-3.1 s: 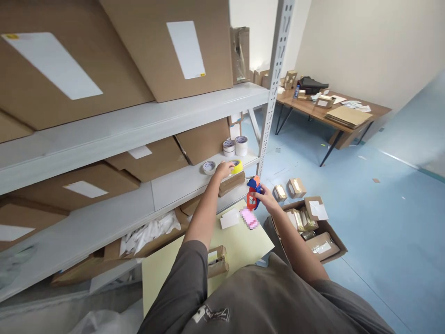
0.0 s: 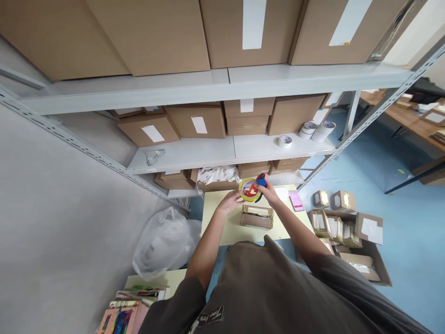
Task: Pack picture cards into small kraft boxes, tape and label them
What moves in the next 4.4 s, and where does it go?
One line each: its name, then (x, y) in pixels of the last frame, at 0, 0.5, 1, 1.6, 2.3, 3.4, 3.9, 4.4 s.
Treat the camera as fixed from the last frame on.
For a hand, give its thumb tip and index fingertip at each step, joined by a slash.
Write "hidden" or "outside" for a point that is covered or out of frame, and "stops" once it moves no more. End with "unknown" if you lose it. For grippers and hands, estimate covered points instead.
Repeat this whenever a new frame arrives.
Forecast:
blue and orange tape dispenser: (258, 184) (256, 185) (257, 187) (257, 186) (255, 193) (248, 194) stops
yellow tape roll: (250, 190) (247, 191) (246, 193) (246, 194) (244, 202) stops
left hand: (242, 189)/(246, 189) (242, 194)/(245, 191) (242, 198)/(244, 193) (242, 199)/(241, 194) (241, 205)/(239, 198) (236, 203)/(239, 199) (236, 202)/(240, 197) (233, 199)/(241, 198)
right hand: (254, 184)/(257, 183) (254, 180)/(254, 183) (255, 183)/(255, 186) (257, 182)/(256, 185) (254, 185)/(250, 193) (247, 206)/(246, 192) (245, 201)/(244, 191) (252, 201)/(246, 188)

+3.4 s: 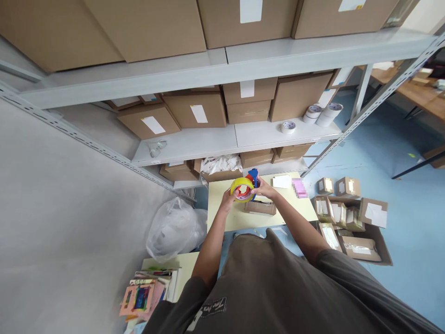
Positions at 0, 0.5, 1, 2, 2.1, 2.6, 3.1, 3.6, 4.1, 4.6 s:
blue and orange tape dispenser: (251, 181) (250, 180) (250, 181) (251, 183) (252, 182) (249, 185) (256, 186) (257, 189) (253, 189) (262, 192)
left hand: (239, 190)/(242, 186) (239, 189)/(243, 185) (236, 186)/(244, 186) (240, 187)/(244, 185) (241, 188)/(244, 186) (244, 190)/(246, 189) (240, 187)/(238, 182) (241, 183)/(239, 187) (239, 179)/(238, 182) (236, 178)/(237, 181)
right hand: (250, 193)/(249, 180) (248, 188)/(246, 179) (254, 187)/(248, 176) (249, 196)/(245, 187) (251, 197)/(245, 187) (254, 186)/(247, 187) (261, 195)/(252, 184) (258, 202)/(257, 188) (255, 199)/(257, 189) (262, 196)/(268, 195)

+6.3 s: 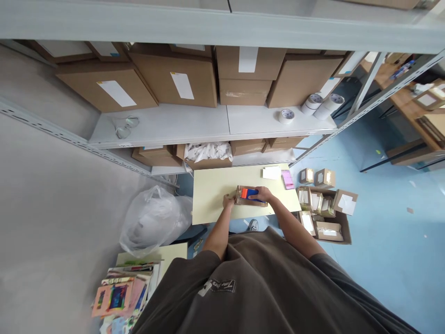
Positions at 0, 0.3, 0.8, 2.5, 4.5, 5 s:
blue and orange tape dispenser: (250, 193) (248, 194) (260, 194) (251, 181) (239, 189) (286, 194)
small kraft box: (250, 199) (251, 199) (252, 197) (238, 189) (235, 193) (249, 191)
left hand: (236, 195)/(230, 191) (241, 207)/(243, 186) (241, 205)/(242, 188) (239, 196)/(231, 174) (232, 191)/(223, 182) (238, 185)/(235, 183)
right hand: (248, 198)/(254, 194) (246, 199)/(252, 195) (258, 196)/(265, 195) (247, 184)/(256, 182) (235, 193)/(242, 187) (283, 196)/(292, 194)

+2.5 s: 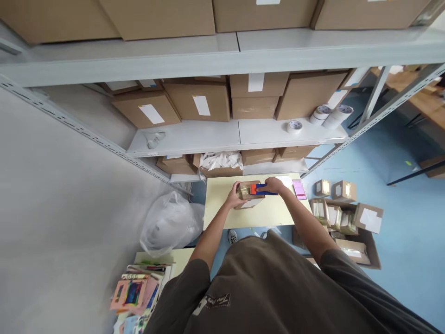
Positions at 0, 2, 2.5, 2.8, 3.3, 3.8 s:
blue and orange tape dispenser: (260, 188) (249, 196) (297, 203) (273, 198) (244, 192) (287, 195)
small kraft box: (248, 195) (244, 200) (259, 199) (247, 196) (235, 195) (253, 193)
left hand: (248, 202)/(241, 181) (241, 198)/(233, 189) (248, 192)/(245, 191) (238, 192)/(237, 194) (229, 188)/(229, 189) (247, 187)/(245, 188)
right hand: (255, 190)/(265, 189) (245, 199)/(251, 194) (294, 205)/(304, 203) (269, 198)/(278, 199) (240, 193)/(249, 189) (283, 196)/(292, 194)

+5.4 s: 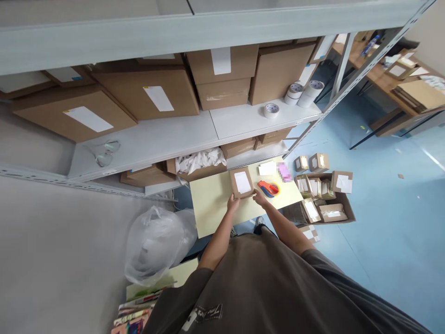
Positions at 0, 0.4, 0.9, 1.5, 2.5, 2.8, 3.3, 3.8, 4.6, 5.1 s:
white adhesive label: (268, 168) (268, 168) (264, 170) (264, 167) (254, 166) (254, 166) (254, 171) (235, 170) (229, 167) (237, 167)
right hand: (253, 198)/(251, 189) (270, 181)/(269, 171) (269, 182)/(267, 173) (273, 168)/(272, 169) (274, 165)/(275, 163) (263, 165)/(259, 159) (266, 166)/(265, 166) (270, 159)/(268, 157) (247, 177)/(246, 179) (251, 176)/(249, 180)

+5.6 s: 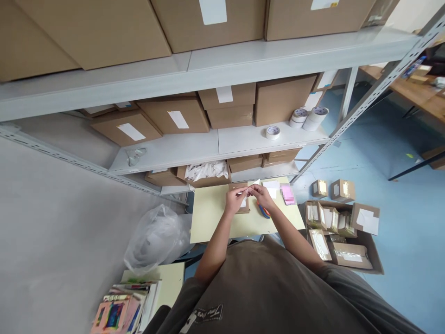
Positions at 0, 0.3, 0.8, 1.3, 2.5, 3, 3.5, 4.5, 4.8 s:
white adhesive label: (252, 185) (256, 186) (238, 185) (235, 179) (213, 175) (192, 194) (180, 206) (236, 199) (237, 198)
label backing paper: hidden hidden hidden hidden (249, 181) (212, 187) hidden hidden hidden
left hand: (249, 190)/(249, 188) (254, 188)/(255, 188) (239, 184)/(241, 184) (228, 182)/(232, 182) (200, 176)/(204, 179) (185, 193)/(189, 195) (179, 204)/(184, 205) (230, 206)/(231, 210) (231, 207)/(230, 210)
right hand: (249, 189)/(248, 193) (255, 188)/(254, 192) (239, 184)/(239, 188) (228, 181)/(230, 186) (254, 186)/(259, 192) (208, 183)/(213, 184) (197, 180)/(201, 185) (238, 206)/(241, 200) (238, 206)/(243, 201)

